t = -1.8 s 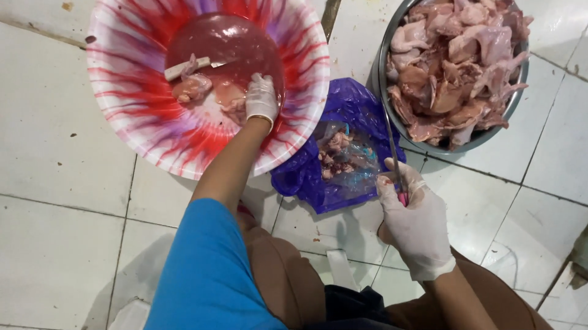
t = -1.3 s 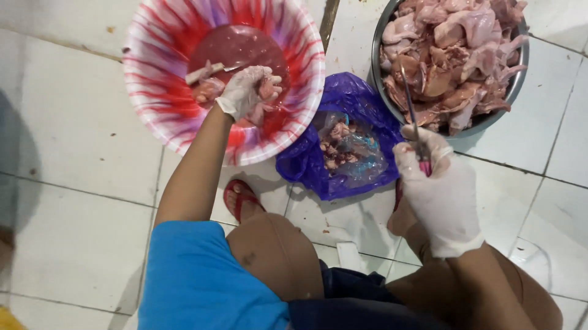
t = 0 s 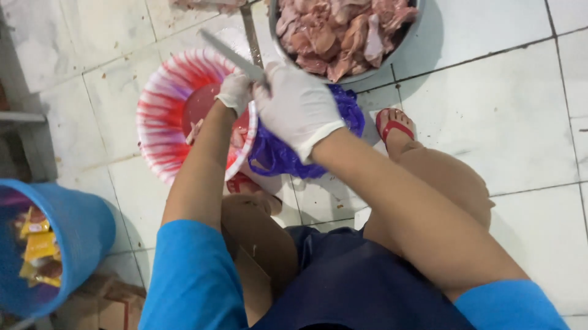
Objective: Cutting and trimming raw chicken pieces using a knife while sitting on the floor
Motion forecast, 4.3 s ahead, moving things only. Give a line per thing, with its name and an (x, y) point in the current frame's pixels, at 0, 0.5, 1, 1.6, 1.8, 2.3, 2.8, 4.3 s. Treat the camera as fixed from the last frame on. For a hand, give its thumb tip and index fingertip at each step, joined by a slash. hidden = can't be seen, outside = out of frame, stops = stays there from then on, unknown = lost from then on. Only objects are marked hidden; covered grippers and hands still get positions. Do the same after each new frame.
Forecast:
pink-handled knife: (246, 66) (250, 30) (254, 19) (256, 55) (259, 56) (250, 64) (248, 93) (242, 64)
large chicken piece with wing: (238, 138) (238, 138) (238, 138) (238, 138) (238, 138) (242, 142) (217, 87) (235, 72)
left hand: (260, 88)/(261, 74) outside outside (203, 110)/(205, 91) (224, 127)/(213, 122) (240, 134)/(239, 140) (189, 76)/(196, 67) (223, 62)/(215, 45)
right hand: (260, 84)/(265, 90) (263, 63)/(273, 65) (273, 54)/(276, 45) (259, 69)/(265, 68) (260, 71)/(267, 67) (252, 77)/(257, 79) (224, 111)/(235, 91) (224, 93)/(228, 86)

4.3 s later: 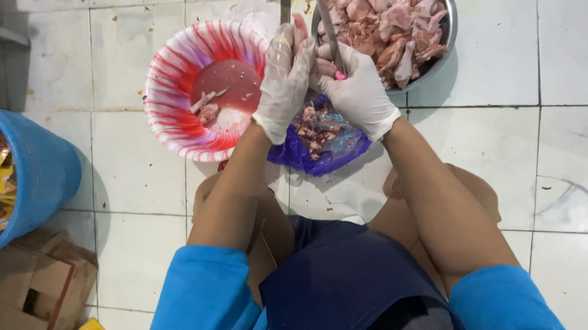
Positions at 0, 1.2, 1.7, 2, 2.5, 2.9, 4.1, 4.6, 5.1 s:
pink-handled knife: (334, 51) (328, 36) (386, 32) (392, 38) (373, 43) (368, 46) (333, 47) (354, 53) (348, 42)
large chicken piece with wing: (311, 57) (315, 45) (343, 29) (342, 31) (323, 50) (319, 49) (314, 66) (320, 68) (313, 62)
left hand: (308, 44)/(297, 27) (304, 54)/(308, 68) (301, 68)/(287, 54) (308, 80)/(303, 61) (283, 81)/(300, 59) (292, 53)/(310, 48) (321, 95)/(323, 71) (322, 98)/(318, 61) (316, 90)/(292, 61)
right hand: (305, 72)/(313, 67) (335, 66)/(319, 45) (343, 35)/(353, 16) (356, 31)/(374, 36) (338, 39)/(359, 63) (337, 41)/(358, 60) (301, 73)/(310, 48) (318, 53)/(320, 52) (320, 53)/(353, 24)

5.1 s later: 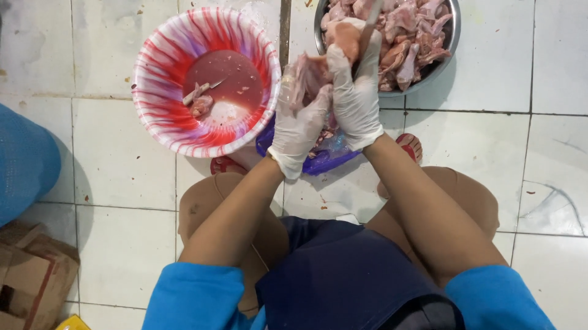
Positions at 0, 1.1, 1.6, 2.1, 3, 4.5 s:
pink-handled knife: (366, 41) (365, 44) (372, 45) (361, 45) (338, 117) (320, 97)
large chicken piece with wing: (326, 60) (317, 59) (325, 58) (316, 62) (277, 49) (291, 53)
left hand: (327, 89)/(302, 56) (295, 47)/(319, 55) (324, 69)/(321, 56) (302, 43)/(316, 60) (256, 30)/(265, 28) (266, 31)/(280, 55)
right hand: (336, 50)/(371, 21) (330, 56)/(376, 35) (343, 52)/(383, 34) (328, 58)/(362, 32) (355, 141)/(337, 108) (345, 140)/(329, 101)

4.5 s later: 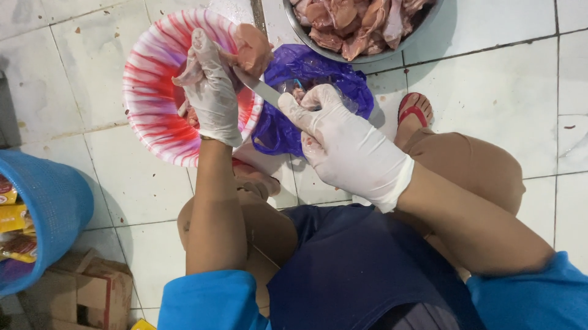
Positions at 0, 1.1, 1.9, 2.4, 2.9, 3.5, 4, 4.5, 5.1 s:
pink-handled knife: (274, 97) (329, 102) (344, 127) (354, 114) (324, 59) (340, 51) (323, 48) (338, 44) (303, 42)
large chicken piece with wing: (239, 55) (217, 63) (244, 63) (236, 70) (291, 92) (282, 85) (278, 79) (283, 74) (271, 75)
left hand: (203, 41)/(230, 59) (180, 43)/(195, 71) (214, 57)/(213, 37) (209, 52)/(226, 57) (272, 71)/(294, 81) (246, 73)/(265, 78) (261, 66)/(276, 64) (201, 61)/(247, 55) (266, 79)/(277, 65)
right hand: (312, 135)/(284, 99) (355, 127)/(342, 115) (346, 127)/(342, 125) (371, 120)/(369, 125) (288, 92)/(328, 57) (293, 84)/(307, 66) (284, 82)/(293, 55) (298, 72)/(318, 36) (299, 78)/(304, 23)

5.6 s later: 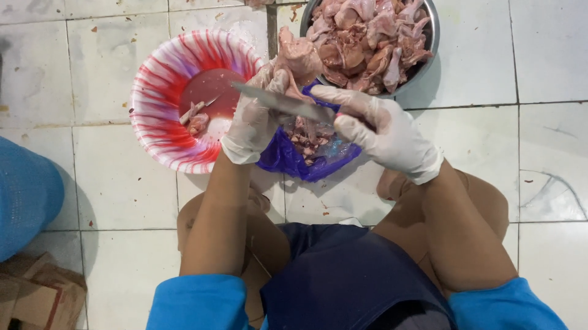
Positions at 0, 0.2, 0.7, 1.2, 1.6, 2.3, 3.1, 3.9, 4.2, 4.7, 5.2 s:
pink-handled knife: (308, 110) (305, 118) (318, 82) (319, 79) (374, 35) (363, 64) (314, 105) (340, 68) (345, 69) (332, 71) outside
large chicken piece with wing: (296, 66) (302, 67) (304, 72) (319, 76) (310, 72) (290, 60) (268, 64) (308, 86) (308, 83) (307, 87) hidden
left hand: (270, 122)/(237, 72) (274, 87)/(279, 61) (290, 77)/(303, 73) (304, 88)/(311, 92) (298, 88)/(303, 54) (274, 69)/(281, 52) (284, 72)/(270, 84) (300, 113)/(309, 95) (310, 109)/(306, 93) (317, 132)/(325, 100) (205, 119)/(204, 112)
right hand: (338, 118)/(317, 93) (331, 126)/(310, 96) (351, 102)/(320, 86) (337, 100)/(338, 51) (382, 54)/(370, 31) (374, 46)/(358, 80) (332, 116)/(329, 111) (323, 91)/(325, 96) (329, 85)/(331, 89) (316, 97)/(322, 83) outside

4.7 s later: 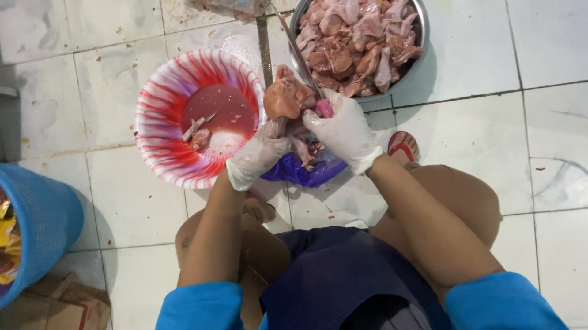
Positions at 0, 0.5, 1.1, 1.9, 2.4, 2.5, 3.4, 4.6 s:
pink-handled knife: (312, 84) outside (384, 16) outside outside outside (302, 65) (307, 95)
small chicken piece: (199, 138) (199, 138) (204, 133) (211, 130) (177, 104) (174, 97) (297, 95) (286, 89)
left hand: (302, 145)/(306, 114) (205, 136)/(203, 129) (212, 137)/(200, 130) (220, 137)/(215, 135) (180, 99)/(184, 89) (176, 95)/(183, 79) (308, 115)/(296, 90) (267, 82)/(252, 72)
right hand: (299, 111)/(305, 96) (384, 2)/outside (384, 27)/(390, 19) outside outside (349, 12)/(356, 5) (279, 111)/(300, 89) (271, 109)/(283, 81)

